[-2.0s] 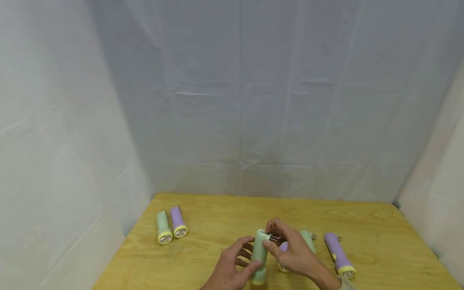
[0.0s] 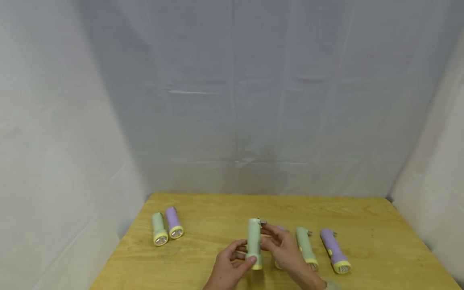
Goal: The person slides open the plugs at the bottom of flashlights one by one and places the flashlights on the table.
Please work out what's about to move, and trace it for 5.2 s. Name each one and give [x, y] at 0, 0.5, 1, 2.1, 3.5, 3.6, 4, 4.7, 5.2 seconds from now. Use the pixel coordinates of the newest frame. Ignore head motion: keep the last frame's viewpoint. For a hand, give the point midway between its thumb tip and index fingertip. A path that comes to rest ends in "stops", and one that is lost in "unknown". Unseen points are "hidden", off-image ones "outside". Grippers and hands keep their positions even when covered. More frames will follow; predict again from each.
right hand: [254, 226] [256, 230] [256, 234] stops

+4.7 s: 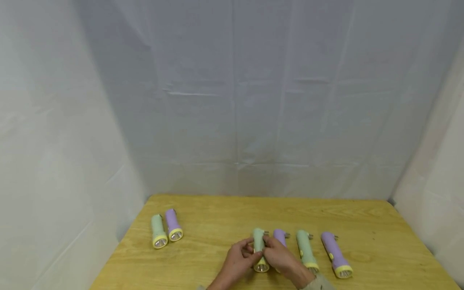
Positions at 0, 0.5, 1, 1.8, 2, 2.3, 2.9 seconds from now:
green flashlight with yellow rim: [260, 249] [261, 249] [263, 250] [270, 250] [273, 251] stops
purple flashlight with yellow rim: [281, 248] [281, 248] [281, 248] [291, 249] [293, 249] [295, 249] [298, 250]
left hand: [251, 242] [252, 243] [255, 243] [261, 243] [263, 244] stops
right hand: [254, 240] [254, 240] [259, 237] [265, 236] [267, 236] stops

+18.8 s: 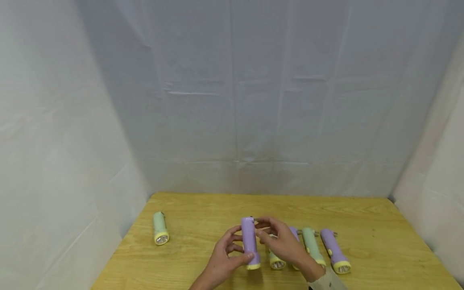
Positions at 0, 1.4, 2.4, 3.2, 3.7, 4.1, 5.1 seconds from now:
right hand: [249, 222] [248, 232] [250, 234] [250, 235] stops

